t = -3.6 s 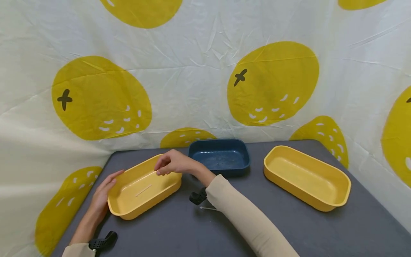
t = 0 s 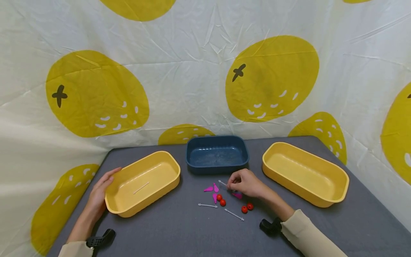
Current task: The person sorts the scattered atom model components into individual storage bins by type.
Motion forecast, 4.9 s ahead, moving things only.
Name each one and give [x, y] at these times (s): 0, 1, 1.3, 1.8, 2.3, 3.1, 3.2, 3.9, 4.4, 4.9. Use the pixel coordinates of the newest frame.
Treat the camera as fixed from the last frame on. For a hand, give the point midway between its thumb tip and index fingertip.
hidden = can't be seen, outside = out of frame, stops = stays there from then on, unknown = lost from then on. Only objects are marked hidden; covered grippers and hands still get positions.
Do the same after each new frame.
white plastic connector stick: [225, 185] [224, 184] [222, 182] [220, 181] [210, 176] [189, 168] [186, 168] [163, 167] [147, 171] [136, 177]
right hand: [233, 188] [232, 189] [231, 187] [230, 185] [220, 178] [199, 171] [196, 170] [174, 170] [157, 172] [146, 178]

